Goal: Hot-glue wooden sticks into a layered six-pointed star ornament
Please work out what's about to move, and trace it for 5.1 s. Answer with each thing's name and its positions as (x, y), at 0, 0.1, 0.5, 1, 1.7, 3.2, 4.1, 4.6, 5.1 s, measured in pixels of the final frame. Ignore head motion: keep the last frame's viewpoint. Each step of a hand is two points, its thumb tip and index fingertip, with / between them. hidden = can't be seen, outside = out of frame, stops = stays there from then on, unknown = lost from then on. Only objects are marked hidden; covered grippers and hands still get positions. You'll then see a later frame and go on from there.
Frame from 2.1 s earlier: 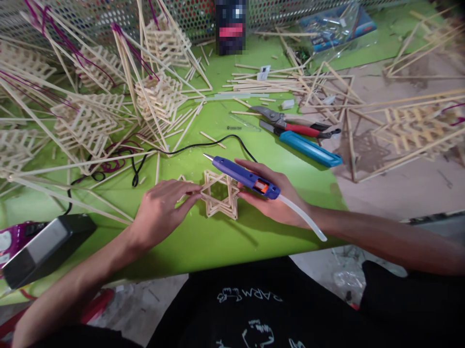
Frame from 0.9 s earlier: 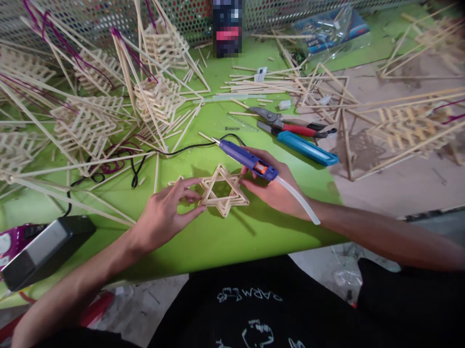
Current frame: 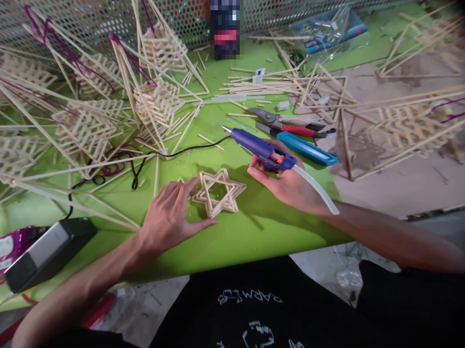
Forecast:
blue hot glue gun: (262, 150) (262, 150) (262, 150) (260, 152) (274, 155) (275, 184) (278, 193) (286, 179) (258, 158)
left hand: (213, 219)/(200, 177) (213, 219)/(199, 177) (216, 225)/(202, 179) (213, 227)/(222, 201) stops
right hand: (249, 171)/(254, 147) (249, 171)/(254, 147) (249, 170)/(254, 147) (248, 171)/(253, 149) (261, 166)/(262, 170) (267, 190)/(290, 196) (271, 203)/(284, 203) (265, 188)/(271, 180) (245, 170)/(253, 167)

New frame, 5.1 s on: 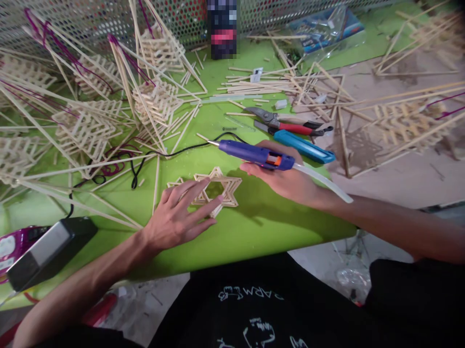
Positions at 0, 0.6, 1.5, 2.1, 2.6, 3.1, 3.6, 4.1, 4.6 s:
blue hot glue gun: (256, 156) (240, 167) (237, 175) (236, 176) (242, 169) (249, 154) (260, 143) (274, 149) (270, 164)
left hand: (211, 217)/(220, 199) (204, 208)/(200, 192) (199, 204)/(199, 196) (199, 204)/(200, 197) (202, 207)/(197, 173) (208, 212)/(199, 173) (211, 215)/(199, 173) (212, 225)/(212, 186) (213, 225)/(221, 198)
right hand: (243, 168)/(250, 165) (230, 184)/(238, 168) (231, 194)/(234, 175) (230, 194)/(233, 176) (233, 190)/(238, 171) (236, 172)/(245, 161) (249, 162)/(251, 156) (259, 164)/(264, 159) (258, 175)/(265, 166)

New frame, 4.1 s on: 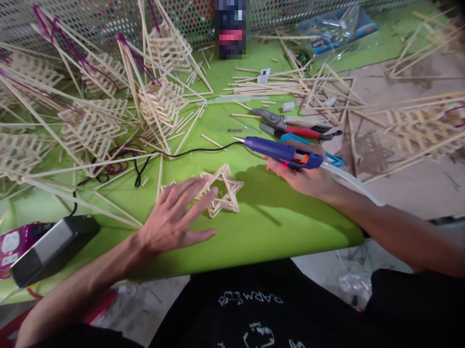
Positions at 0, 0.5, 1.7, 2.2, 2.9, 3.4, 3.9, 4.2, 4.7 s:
blue hot glue gun: (281, 153) (277, 169) (281, 199) (280, 198) (279, 199) (280, 198) (279, 200) (278, 200) (280, 195)
left hand: (215, 228)/(216, 189) (215, 227)/(225, 201) stops
right hand: (265, 167)/(270, 162) (263, 179)/(272, 171) (271, 213)/(279, 190) (270, 212)/(280, 190) (271, 214)/(279, 191) (271, 214)/(279, 191) (275, 222)/(280, 191) (273, 221)/(280, 192) (275, 213)/(279, 188)

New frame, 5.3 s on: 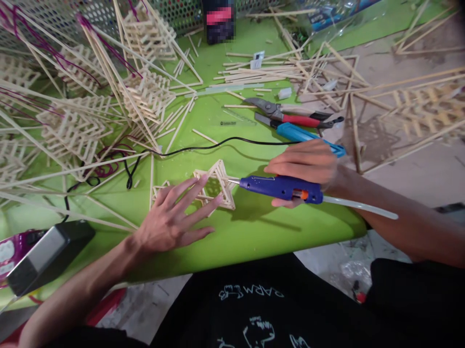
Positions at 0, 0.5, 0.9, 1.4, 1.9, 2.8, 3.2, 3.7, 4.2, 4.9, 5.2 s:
blue hot glue gun: (280, 189) (278, 181) (277, 181) (276, 182) (267, 179) (246, 177) (219, 173) (222, 167) (242, 162) (239, 174) (239, 174)
left hand: (210, 225)/(219, 201) (212, 225)/(220, 199) (211, 225)/(221, 199) (210, 225)/(220, 200) (210, 228)/(218, 208) (200, 221)/(205, 219) (223, 221)/(225, 214) (220, 210)/(223, 205) (198, 204)/(193, 184) (197, 202)/(194, 192) (197, 201)/(194, 192)
right hand: (270, 204)/(270, 178) (266, 196)/(265, 173) (265, 197)/(264, 174) (264, 199)/(263, 174) (254, 194)/(256, 173) (248, 186)/(241, 168) (230, 189)/(221, 169) (233, 181)/(227, 165) (230, 183)/(240, 170) (233, 191)/(239, 176) (232, 190)/(239, 176)

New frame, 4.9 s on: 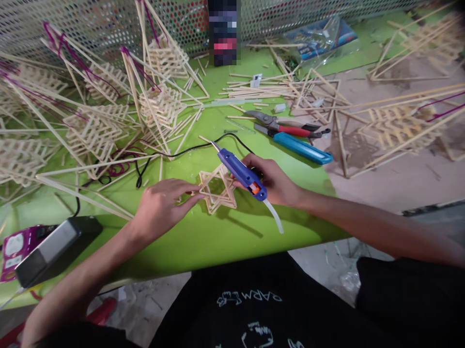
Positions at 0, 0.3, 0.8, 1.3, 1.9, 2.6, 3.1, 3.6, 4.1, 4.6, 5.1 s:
blue hot glue gun: (242, 174) (242, 174) (245, 169) (253, 158) (259, 163) (260, 163) (260, 163) (259, 163) (267, 160) (276, 161) (272, 168)
layered six-pointed wooden stick star: (216, 189) (216, 189) (216, 189) (226, 191) (222, 184) (220, 187) (216, 185) stops
left hand: (204, 198)/(201, 189) (203, 197)/(201, 189) (203, 201)/(199, 187) (214, 208)/(205, 205) (212, 205)/(203, 208) (217, 213)/(200, 204) (215, 208)/(198, 186) (213, 212)/(220, 190) stops
right hand: (236, 189)/(241, 176) (235, 189)/(241, 176) (234, 189)/(243, 173) (238, 180)/(250, 163) (244, 182)/(253, 167) (245, 184)/(253, 169) (245, 184)/(254, 168) (245, 181)/(253, 169) (249, 173)/(253, 171) (276, 162)/(271, 175) (265, 162)/(276, 179)

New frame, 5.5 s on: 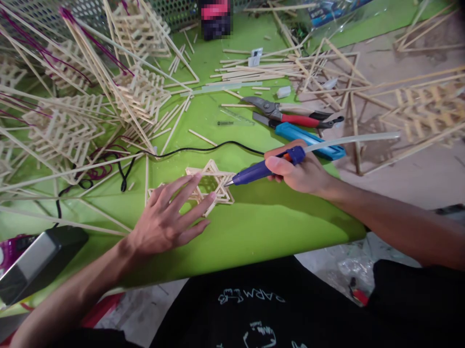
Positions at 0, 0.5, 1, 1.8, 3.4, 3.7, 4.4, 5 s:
blue hot glue gun: (268, 167) (267, 167) (267, 167) (267, 169) hidden (280, 204) stops
left hand: (203, 218)/(213, 197) (204, 218)/(213, 197) (204, 218)/(212, 197) (203, 217)/(212, 197) (203, 214)/(193, 173) (205, 216)/(180, 160) (194, 208)/(187, 165) (202, 212)/(192, 172)

